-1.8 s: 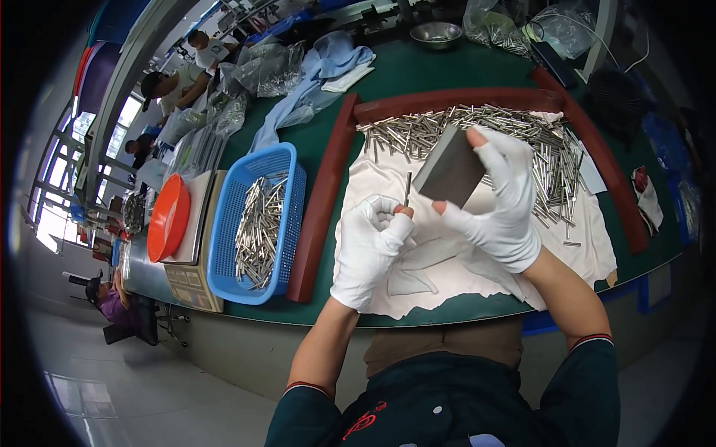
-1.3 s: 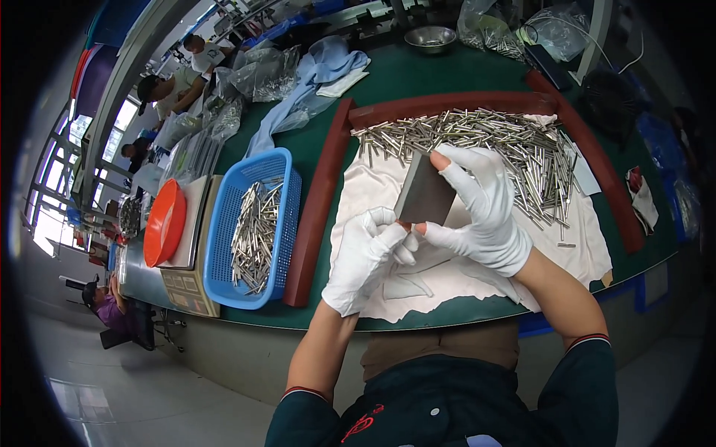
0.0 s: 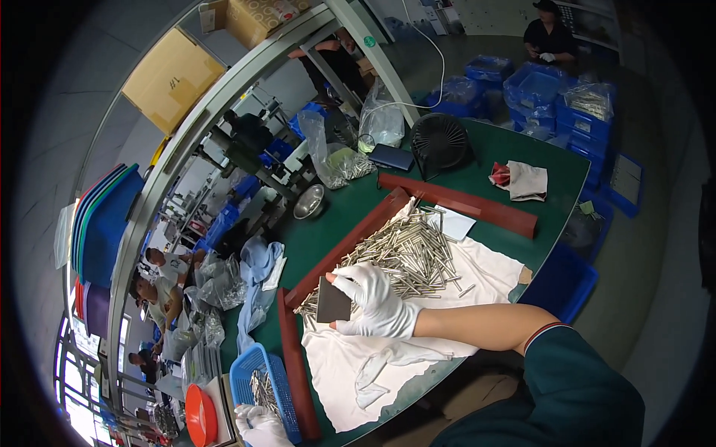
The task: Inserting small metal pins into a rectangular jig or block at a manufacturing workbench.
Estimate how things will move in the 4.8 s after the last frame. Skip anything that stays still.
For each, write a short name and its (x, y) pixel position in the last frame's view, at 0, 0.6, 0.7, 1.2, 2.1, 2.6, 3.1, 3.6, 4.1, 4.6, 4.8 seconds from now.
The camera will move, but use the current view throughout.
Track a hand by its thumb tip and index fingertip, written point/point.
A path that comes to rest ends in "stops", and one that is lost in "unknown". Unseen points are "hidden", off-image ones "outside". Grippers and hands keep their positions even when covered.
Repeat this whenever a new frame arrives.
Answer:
dark gray rectangular block: (333, 301) (339, 298) (339, 283) (336, 286) (349, 249) (349, 244) (347, 264) (347, 269) (345, 289) (342, 302) (343, 304)
left hand: (231, 408)/(230, 403) (340, 422)/(340, 423) (333, 416)/(335, 417) (327, 419)/(328, 416) (337, 419)/(340, 418) (337, 415)/(340, 417) (304, 306)/(297, 299) (316, 310)/(315, 309) (330, 322)/(337, 319) (342, 334)/(338, 313) (345, 335)/(339, 310)
right hand: (333, 325)/(327, 275) (342, 321)/(330, 270) (342, 307)/(331, 256) (336, 300)/(329, 248) (342, 271)/(351, 221) (345, 266)/(348, 218) (351, 284)/(343, 238) (352, 288)/(342, 244) (355, 307)/(334, 265) (357, 321)/(331, 279) (357, 323)/(330, 283)

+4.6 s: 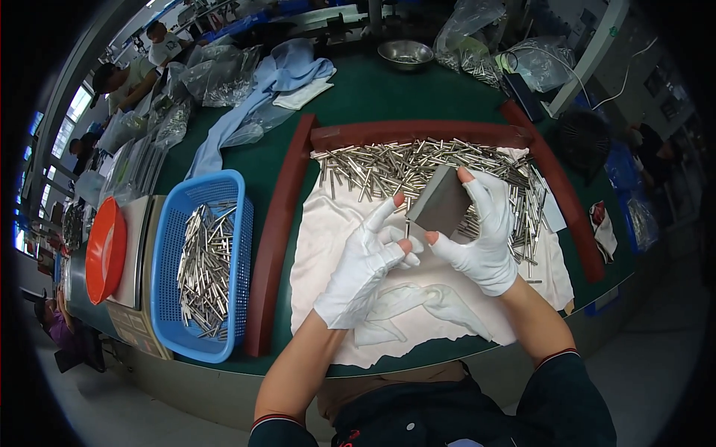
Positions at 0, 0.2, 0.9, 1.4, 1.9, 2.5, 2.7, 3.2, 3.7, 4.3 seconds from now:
dark gray rectangular block: (440, 202) (438, 205) (436, 214) (434, 213) (435, 214) (432, 214) (433, 213) (431, 214) (438, 215) (428, 214)
small silver metal pin: (407, 219) (410, 222) (401, 231) (392, 231) (391, 231) (388, 230) (389, 231) (387, 231) (389, 232) (376, 231)
left hand: (408, 242)/(396, 201) (415, 246)/(401, 200) (408, 253)/(391, 209) (393, 250)/(383, 207) (394, 246)/(385, 205) (389, 245)/(380, 206) (388, 246)/(383, 205) (388, 246)/(380, 204) (392, 253)/(381, 204) (374, 246)/(371, 206)
right hand: (427, 234)/(460, 169) (428, 237)/(454, 170) (419, 242)/(449, 173) (417, 240)/(447, 172) (417, 241)/(447, 172) (414, 243)/(445, 176) (416, 243)/(446, 175) (414, 246)/(444, 176) (416, 243)/(452, 173) (410, 242)/(444, 174)

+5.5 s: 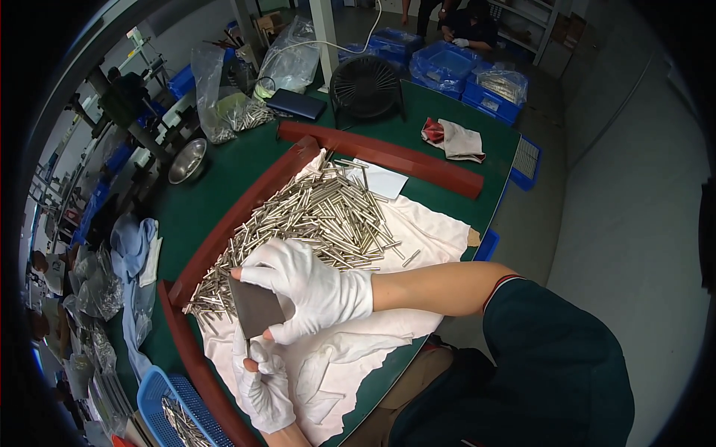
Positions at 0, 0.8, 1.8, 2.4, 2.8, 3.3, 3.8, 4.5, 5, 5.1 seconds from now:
small silver metal pin: (246, 342) (248, 340) (249, 339) (249, 338) (247, 343) (251, 331) (254, 329) (257, 332) (273, 333) (265, 331)
left hand: (242, 363)/(236, 323) (246, 358)/(235, 318) (249, 361)/(238, 317) (249, 359)/(237, 316) (248, 362)/(235, 320) (256, 355)/(246, 307) (258, 357)/(249, 307) (263, 355)/(255, 308) (275, 352)/(261, 306) (271, 353)/(256, 308)
right hand: (268, 335)/(236, 272) (269, 333)/(237, 273) (272, 336)/(240, 277) (273, 333)/(241, 276) (269, 336)/(233, 276) (281, 326)/(236, 270) (280, 325)/(238, 267) (278, 335)/(236, 271) (277, 337)/(232, 273) (280, 331)/(235, 271)

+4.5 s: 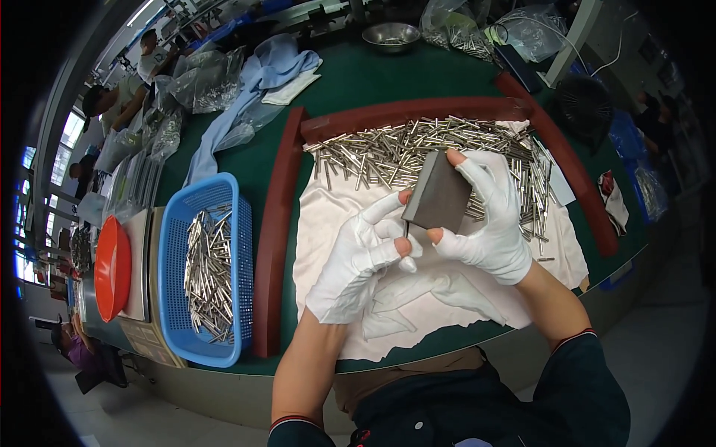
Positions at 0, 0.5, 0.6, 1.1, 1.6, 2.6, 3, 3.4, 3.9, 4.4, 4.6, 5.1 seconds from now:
dark gray rectangular block: (437, 192) (434, 194) (439, 195) (442, 189) (438, 194) (440, 196) (436, 195) (440, 198) (437, 201) (439, 205) (433, 203) (433, 210)
small silver metal pin: (407, 219) (421, 231) (414, 223) (405, 213) (407, 216) (409, 221) (418, 224) (406, 219) (413, 224) (412, 232) hidden hidden
left hand: (414, 244)/(409, 196) (427, 250)/(415, 199) (420, 247)/(409, 197) (410, 245)/(400, 189) (417, 251)/(409, 195) (407, 247)/(404, 194) (414, 248)/(408, 198) (411, 247)/(404, 194) (418, 248)/(408, 201) (412, 255)/(405, 206) (407, 255)/(400, 206) (398, 254)/(390, 205)
right hand: (425, 236)/(448, 152) (423, 237)/(449, 151) (428, 234)/(451, 151) (430, 227)/(457, 146) (423, 235)/(447, 152) (425, 233)/(456, 153) (419, 238)/(456, 153) (422, 239)/(464, 163) (421, 238)/(460, 164) (416, 243)/(459, 167) (408, 241)/(454, 162) (404, 244)/(454, 163)

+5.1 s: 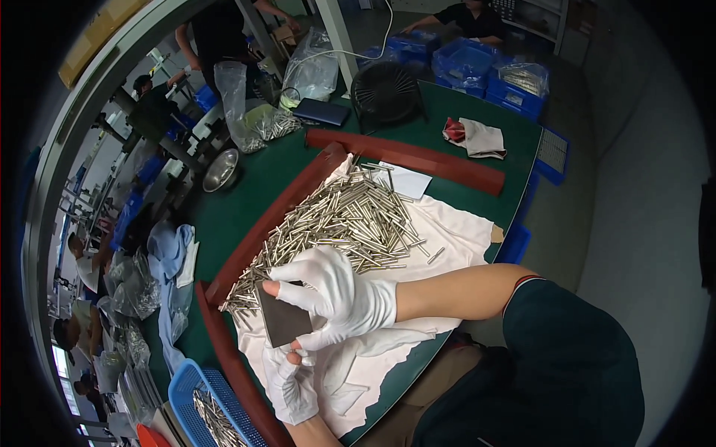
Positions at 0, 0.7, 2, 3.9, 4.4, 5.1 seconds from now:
dark gray rectangular block: (285, 315) (286, 310) (282, 290) (285, 287) (287, 281) (287, 306)
small silver metal pin: hidden hidden (240, 340) (245, 340) (262, 341) (282, 332)
left hand: (291, 356)/(279, 320) (293, 352)/(283, 317) (242, 357)/(230, 321) (241, 356)/(231, 323) (264, 364)/(250, 314) (288, 358)/(276, 313)
right hand: (294, 344)/(264, 283) (300, 339)/(267, 283) (289, 322)/(267, 252) (289, 319)/(270, 254) (295, 314)/(277, 247) (310, 330)/(269, 279)

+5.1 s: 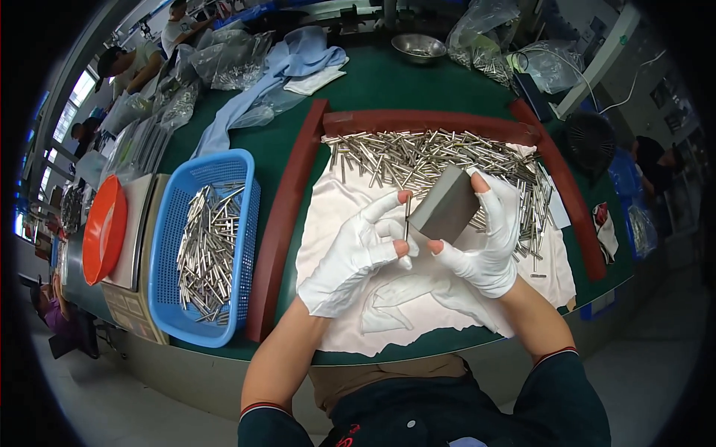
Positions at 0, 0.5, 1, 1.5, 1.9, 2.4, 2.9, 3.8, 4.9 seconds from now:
dark gray rectangular block: (444, 205) (442, 203) (439, 204) (440, 205) (441, 203) (424, 214) (426, 214) (437, 218) (443, 205)
small silver metal pin: (407, 219) (408, 219) (410, 227) (402, 220) (402, 218) hidden hidden (395, 241) (400, 215)
left hand: (409, 249)/(404, 197) (411, 248)/(406, 197) (412, 252)/(412, 205) (405, 247)/(401, 198) (402, 246)/(398, 197) (402, 258)/(393, 210) (400, 255)/(389, 206) (398, 258)/(392, 208) (401, 243)/(394, 193)
right hand: (427, 241)/(470, 172) (428, 237)/(463, 169) (424, 242)/(457, 169) (427, 239)/(455, 168) (426, 238)/(468, 171) (403, 250)/(444, 181) (397, 252)/(443, 183) (409, 252)/(459, 185) (425, 240)/(469, 174)

